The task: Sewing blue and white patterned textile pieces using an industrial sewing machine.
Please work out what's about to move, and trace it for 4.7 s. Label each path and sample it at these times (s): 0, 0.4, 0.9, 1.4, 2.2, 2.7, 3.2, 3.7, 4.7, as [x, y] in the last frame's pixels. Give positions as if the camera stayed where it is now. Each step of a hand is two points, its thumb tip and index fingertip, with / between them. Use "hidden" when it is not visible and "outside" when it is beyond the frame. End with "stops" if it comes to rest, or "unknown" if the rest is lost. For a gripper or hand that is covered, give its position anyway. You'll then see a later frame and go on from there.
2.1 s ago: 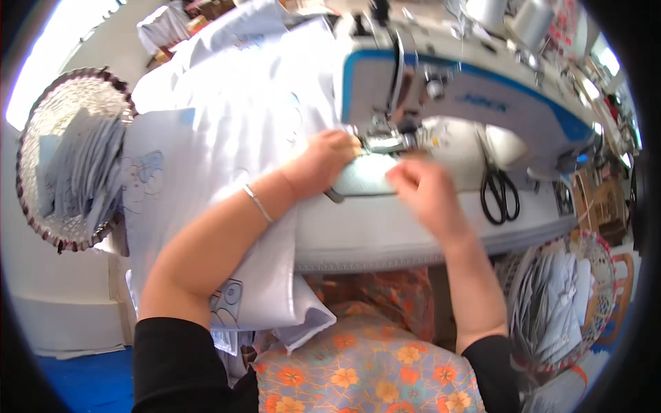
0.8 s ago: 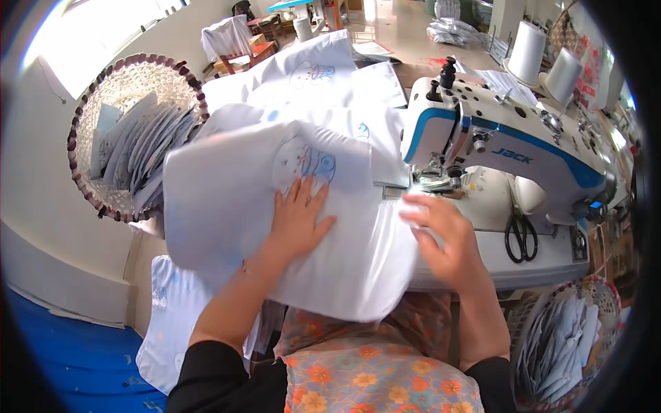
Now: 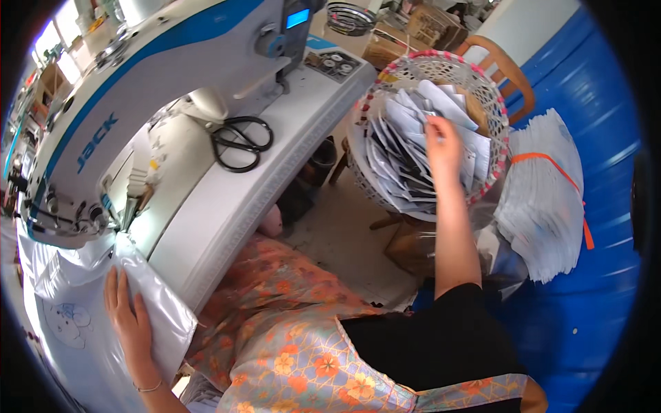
large pale blue puppy-print fabric panel: [93, 330] [92, 324] [93, 347] [96, 352] [98, 343] stops
small fabric pocket with black strip: [470, 155] [469, 146] [171, 339] [139, 317] [153, 317] [158, 320] [161, 322] [168, 324] [167, 321]
black-handled scissors: [229, 137] [229, 137] [229, 137] [229, 137] [229, 137] [229, 137] [229, 137] [220, 180] [206, 196]
left hand: [132, 299]/[120, 274] [125, 297]/[116, 272] [116, 305]/[129, 289] [108, 289]/[113, 282] [129, 281]/[125, 259] [142, 272]/[133, 248] [142, 271]/[132, 250] [148, 269]/[140, 250] [147, 265]/[138, 245]
right hand: [424, 126]/[424, 119] [450, 157]/[459, 154] [149, 282]/[145, 273] [142, 313]/[133, 304] [165, 278]/[155, 272] [163, 278]/[152, 272] [175, 259]/[164, 251] [231, 185]/[216, 161] [209, 196]/[205, 174]

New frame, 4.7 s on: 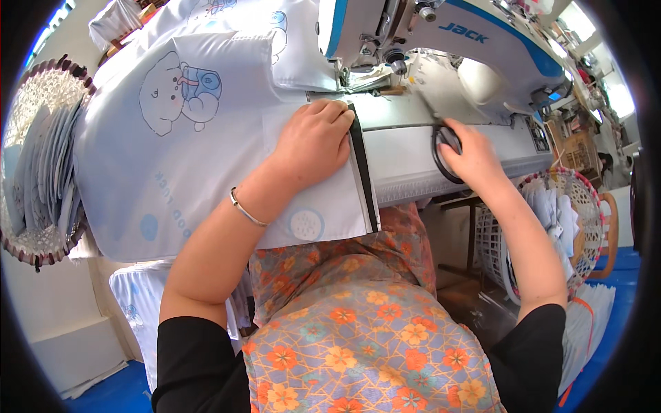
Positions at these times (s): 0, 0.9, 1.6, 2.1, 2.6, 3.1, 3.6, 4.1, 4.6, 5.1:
large pale blue puppy-print fabric panel: [207, 145] [219, 135] [221, 121] [221, 118] [217, 121] [221, 119] [224, 120] [196, 111] [203, 119] [233, 127]
small fabric pocket with black strip: [320, 191] [320, 183] [320, 166] [317, 159] [312, 142] [318, 163] [319, 164] [312, 143] [307, 114] [321, 105]
black-handled scissors: [442, 139] [467, 118] stops
left hand: [342, 134]/[350, 114] [338, 133]/[347, 109] [334, 121]/[344, 101] [328, 110]/[335, 100] [323, 94]/[327, 91] [326, 110]/[339, 99] [328, 112]/[339, 96] [321, 107]/[331, 91] [338, 151]/[354, 132] [336, 145]/[344, 137]
right hand: [436, 141]/[441, 125] [364, 116]/[350, 103] [396, 73]/[396, 67] [372, 120]/[371, 115] [363, 121]/[351, 109] [356, 137]/[349, 119] [367, 153]/[357, 144] [364, 142]/[350, 127] [375, 151]/[359, 132] [385, 150]/[374, 144]

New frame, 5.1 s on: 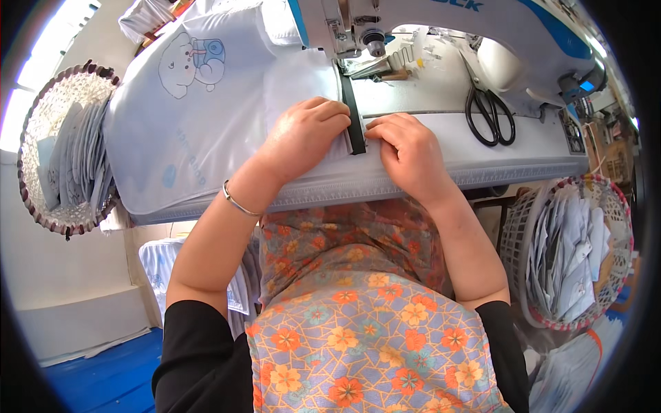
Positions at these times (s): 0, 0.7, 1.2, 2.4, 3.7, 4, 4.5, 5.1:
large pale blue puppy-print fabric panel: [222, 119] [218, 117] [217, 95] [208, 67] stops
small fabric pocket with black strip: [308, 93] [309, 96] [302, 73] [282, 44] [294, 48] stops
large pale blue puppy-print fabric panel: [158, 268] [158, 268] [158, 268] [158, 268] [170, 311] [156, 293] [127, 191] [197, 213]
left hand: [335, 132]/[345, 124] [340, 158]/[352, 136] [333, 127]/[345, 111] [322, 85]/[333, 79] [208, 256]/[206, 255] [130, 256]/[124, 257] outside [310, 88]/[309, 78]
right hand: [387, 137]/[373, 132] [381, 153]/[369, 143] [376, 122]/[360, 110] [386, 69]/[391, 66] [395, 119]/[395, 119] [368, 138]/[366, 132] [233, 228]/[233, 210] [333, 143]/[325, 112]

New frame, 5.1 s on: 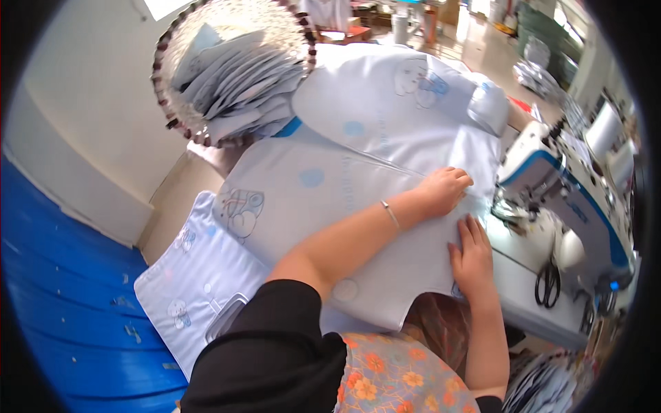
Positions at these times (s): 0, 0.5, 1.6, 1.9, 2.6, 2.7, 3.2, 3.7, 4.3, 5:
large pale blue puppy-print fabric panel: [341, 227] [346, 229] [356, 205] [356, 205] [386, 205] [385, 205] [378, 210] [382, 206] [391, 201] [387, 197]
small fabric pocket with black strip: [246, 124] [245, 113] [436, 236] [436, 236] [436, 248] [436, 248] [427, 257] [429, 259] [437, 251] [435, 250]
left hand: [459, 195]/[462, 187] [240, 122]/[241, 114] [434, 192]/[441, 176] [437, 189]/[444, 179] [463, 220]/[475, 212] [462, 219]/[475, 211] [458, 231]/[475, 219] [461, 231]/[476, 221] [467, 227]/[480, 219] [470, 222]/[484, 211]
right hand: [456, 245]/[463, 221] [457, 247]/[466, 220] [463, 255]/[470, 230] [463, 256]/[469, 239] [466, 253]/[471, 239] [467, 253]/[471, 240] [464, 266]/[466, 251] [469, 289]/[469, 266] [472, 270]/[473, 259] [522, 210]/[524, 204]

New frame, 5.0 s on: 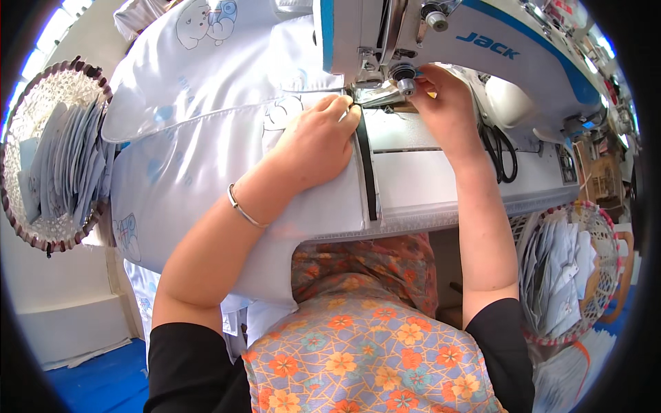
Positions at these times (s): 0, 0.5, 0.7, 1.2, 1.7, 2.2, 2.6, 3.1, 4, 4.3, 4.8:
large pale blue puppy-print fabric panel: [207, 186] [207, 182] [212, 179] [206, 179] [212, 180] [213, 175] [208, 161] [206, 152] [206, 138] [207, 135] [188, 170]
small fabric pocket with black strip: [320, 191] [320, 188] [318, 160] [313, 126] [317, 128] [312, 117] [302, 89] [297, 73] [294, 62] [298, 62] [289, 35]
left hand: [342, 136]/[355, 112] [344, 136]/[352, 116] [347, 143]/[354, 127] [341, 154]/[353, 144] [350, 180]/[365, 160] [349, 163]/[362, 146] [346, 133]/[358, 118] [342, 127]/[351, 118] [328, 110]/[345, 100] [330, 111]/[348, 102] [290, 151]/[299, 126]
right hand: [405, 86]/[405, 75] [393, 128]/[395, 119] [384, 165]/[378, 156] [378, 171]/[375, 162] [380, 179]/[379, 172] [380, 178]/[374, 168] [373, 153]/[368, 140] [368, 134]/[359, 117] [396, 92]/[395, 80] [410, 86]/[409, 77] [290, 277]/[281, 254]

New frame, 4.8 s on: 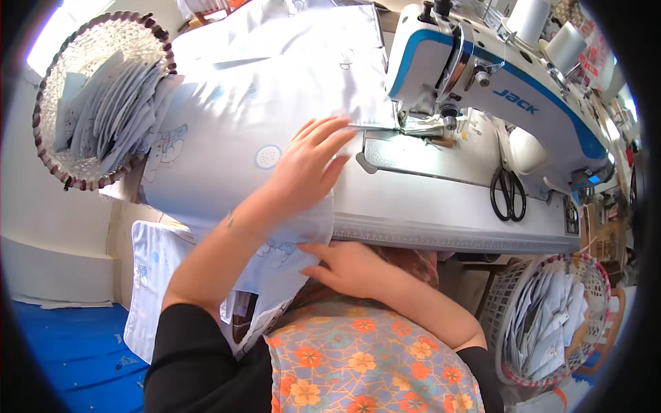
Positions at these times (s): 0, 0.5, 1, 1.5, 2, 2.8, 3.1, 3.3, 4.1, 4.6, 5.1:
large pale blue puppy-print fabric panel: [243, 150] [258, 175] [295, 168] hidden hidden [243, 144] [243, 144] [243, 144] [273, 145] stops
small fabric pocket with black strip: hidden hidden hidden [555, 357] [565, 333] [339, 194] [365, 195] [353, 195] [354, 208] [351, 209] [348, 203]
left hand: [338, 157]/[350, 137] [307, 183]/[301, 143] [278, 133]/[276, 106] [328, 174]/[347, 149] [319, 173]/[335, 148] [333, 144]/[338, 140] [341, 158]/[337, 148] [338, 150]/[334, 135] [387, 170]/[399, 150] [387, 170]/[396, 150] [387, 163]/[395, 145]
right hand: [310, 270]/[305, 249] [395, 171]/[383, 168] [368, 226]/[370, 188] [548, 293]/[551, 289] [563, 335]/[566, 336] [363, 189]/[347, 178] [400, 200]/[403, 190] [392, 199]/[396, 181] [396, 193]/[398, 178] [407, 162]/[403, 147] [405, 156]/[402, 145]

